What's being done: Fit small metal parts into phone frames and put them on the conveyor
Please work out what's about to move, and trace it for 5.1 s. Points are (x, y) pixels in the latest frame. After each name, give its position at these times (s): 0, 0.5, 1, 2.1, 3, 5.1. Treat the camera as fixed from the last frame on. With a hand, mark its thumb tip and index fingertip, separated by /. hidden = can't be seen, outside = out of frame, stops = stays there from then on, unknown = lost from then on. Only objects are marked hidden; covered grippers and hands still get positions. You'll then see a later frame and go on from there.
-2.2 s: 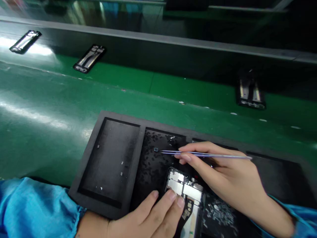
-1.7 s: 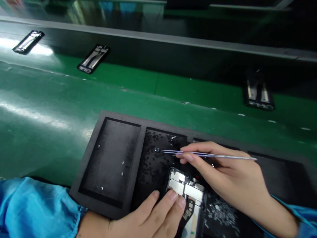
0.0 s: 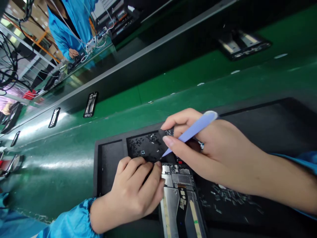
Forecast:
purple tweezers: (189, 134) (181, 134) (178, 136) (178, 134) (170, 137) (236, 135)
black and silver phone frame: (181, 205) (182, 204) (182, 203) (181, 207) (181, 216) (184, 208)
left hand: (159, 179)/(162, 166) (159, 181)/(162, 168) (158, 181)/(163, 168) (157, 182)/(164, 166) (159, 167)/(162, 168) (157, 164)/(163, 160)
right hand: (166, 140)/(163, 135) (165, 137)/(162, 133) (164, 139)/(158, 134) (164, 137)/(159, 135) (154, 143)/(169, 154) (208, 144)/(216, 157)

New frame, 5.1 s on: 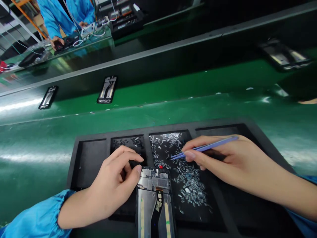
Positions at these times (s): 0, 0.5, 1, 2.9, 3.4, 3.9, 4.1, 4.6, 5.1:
purple tweezers: (204, 147) (213, 151) (196, 210) hidden hidden (158, 187) (246, 170) (254, 129) (222, 118)
black and silver phone frame: (155, 208) (147, 209) (126, 231) (144, 198) (149, 205) (153, 212) outside outside (104, 74)
left hand: (138, 166)/(143, 163) (143, 168)/(147, 166) (141, 182)/(149, 179) (145, 171)/(144, 170) (150, 170)/(145, 172) (148, 170)/(145, 170) (129, 167)/(129, 155) (145, 225)/(110, 193) (113, 71)/(104, 70)
right hand: (183, 153)/(187, 164) (186, 162)/(182, 165) (181, 199)/(167, 199) unknown

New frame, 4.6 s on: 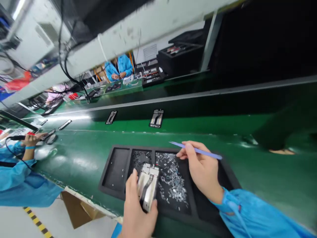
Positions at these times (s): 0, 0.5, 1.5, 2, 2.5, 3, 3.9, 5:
purple tweezers: (196, 150) (194, 146) (176, 158) (172, 160) (173, 159) (178, 172) (165, 175) (162, 155)
black and silver phone frame: (148, 187) (138, 114) stops
black and silver phone frame: (157, 118) (157, 118) (154, 189) (155, 193) (155, 194) (153, 187) (158, 190) (162, 191)
left hand: (147, 197)/(133, 169) (142, 111)/(137, 110) (159, 198)/(140, 168) (157, 172)/(156, 163) (158, 171)/(156, 164) (158, 159)/(155, 162) (157, 210)/(165, 193) (152, 209)/(165, 203)
right hand: (186, 144)/(182, 144) (192, 139)/(183, 139) (166, 154)/(169, 157) (162, 155)/(168, 158) (164, 154)/(169, 156) (170, 168)/(167, 163) (164, 174)/(156, 162) (155, 160)/(151, 157)

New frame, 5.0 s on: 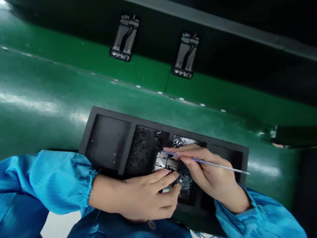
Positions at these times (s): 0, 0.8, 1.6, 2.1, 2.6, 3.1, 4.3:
purple tweezers: (206, 163) (203, 163) (195, 147) (189, 146) (199, 150) (190, 150) (203, 159)
black and silver phone frame: (164, 177) (165, 179) (166, 179) (165, 179) (166, 182) (164, 182) (167, 187)
left hand: (161, 211)/(176, 201) (154, 214)/(176, 202) (157, 218)/(177, 205) (159, 222)/(180, 206) (171, 204)/(157, 202) (168, 201)/(155, 199) (159, 148)/(163, 150)
right hand: (180, 158)/(175, 155) (172, 158)/(170, 154) (178, 143)/(171, 143) (173, 142)/(168, 140) (182, 145)/(179, 148) (175, 146)/(172, 148) (188, 155)/(182, 155)

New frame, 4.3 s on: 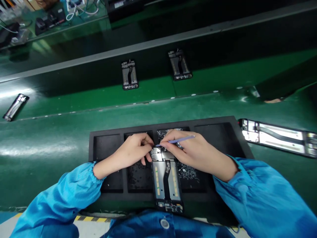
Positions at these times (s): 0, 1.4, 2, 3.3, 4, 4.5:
purple tweezers: (176, 141) (173, 128) hidden (191, 120) (197, 118) (258, 109)
black and silver phone frame: (166, 179) (179, 183) (180, 177) (138, 114) (137, 65) (137, 65)
black and silver phone frame: (130, 75) (130, 75) (130, 75) (130, 75) (138, 112) (144, 142)
left hand: (149, 147)/(153, 147) (156, 147)/(149, 146) (156, 145)/(148, 144) (138, 101)/(121, 87) unknown
right hand: (162, 142)/(162, 145) (166, 130)/(166, 132) (168, 131)/(166, 134) (193, 114)/(181, 109) (197, 117)/(177, 114) (304, 101)/(218, 96)

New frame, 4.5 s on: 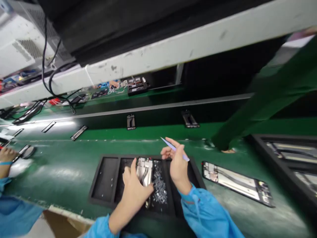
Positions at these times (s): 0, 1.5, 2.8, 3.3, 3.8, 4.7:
purple tweezers: (175, 149) (170, 168) (153, 182) (143, 162) (144, 162) (145, 156)
black and silver phone frame: (145, 177) (148, 206) (153, 207) (156, 206) (159, 206) (159, 205)
left hand: (147, 183)/(135, 158) (149, 171)/(147, 170) (153, 227)/(151, 197) (153, 232)/(151, 197) stops
right hand: (180, 146)/(164, 141) (160, 164)/(161, 164) (152, 183)/(145, 170) (139, 164)/(136, 165) (139, 164)/(136, 163) (138, 159)/(136, 158)

